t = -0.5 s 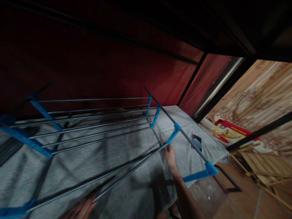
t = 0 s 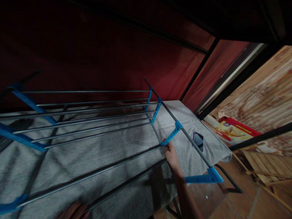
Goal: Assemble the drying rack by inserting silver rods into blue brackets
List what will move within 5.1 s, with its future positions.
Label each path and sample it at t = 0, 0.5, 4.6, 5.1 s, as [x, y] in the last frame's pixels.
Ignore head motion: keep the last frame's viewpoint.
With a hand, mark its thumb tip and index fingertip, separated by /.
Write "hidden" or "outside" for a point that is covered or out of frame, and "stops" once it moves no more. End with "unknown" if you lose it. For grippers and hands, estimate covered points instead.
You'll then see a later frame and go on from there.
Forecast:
drying rack with blue brackets: [104, 134] [106, 136] [99, 133] [98, 136]
silver rod: [111, 185] [105, 194] [111, 202] [111, 202]
right hand: [165, 147]/[163, 140] [166, 152]/[167, 144] [176, 136]/[179, 129] [178, 131]/[179, 123]

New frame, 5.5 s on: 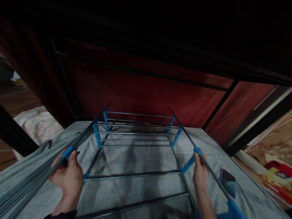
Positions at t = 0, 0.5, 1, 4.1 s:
silver rod: [135, 206] [135, 206] [135, 206] [133, 178]
left hand: [77, 150]/[68, 150] [78, 150]/[68, 148] [87, 178]/[71, 172] [111, 191]/[116, 185]
right hand: [198, 155]/[198, 150] [196, 155]/[196, 150] [181, 183]/[180, 175] [166, 167]/[163, 165]

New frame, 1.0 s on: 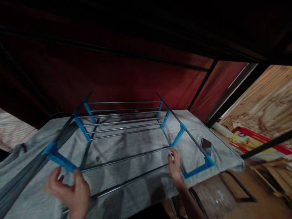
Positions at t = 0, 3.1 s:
silver rod: [121, 186] [128, 159]
left hand: [81, 168]/[60, 167] [109, 173]/[113, 168]
right hand: [171, 155]/[170, 149] [157, 145]/[154, 143]

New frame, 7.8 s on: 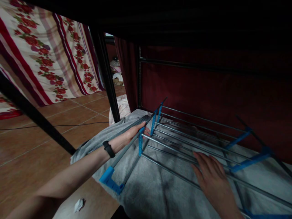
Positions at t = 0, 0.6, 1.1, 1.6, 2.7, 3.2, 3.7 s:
drying rack with blue brackets: [189, 148] [185, 144] [185, 146] [187, 150] [189, 140] stops
silver rod: [202, 164] [192, 158] [194, 160] [198, 155] stops
silver rod: [182, 158] [182, 158] [182, 158] [182, 158] [184, 153] [189, 191] [235, 161]
right hand: [197, 168]/[191, 161] [163, 146]/[162, 148] [162, 144]/[162, 148] [172, 165]/[168, 158] [176, 152]/[173, 151] [159, 185]/[158, 185] [185, 154]/[184, 157]

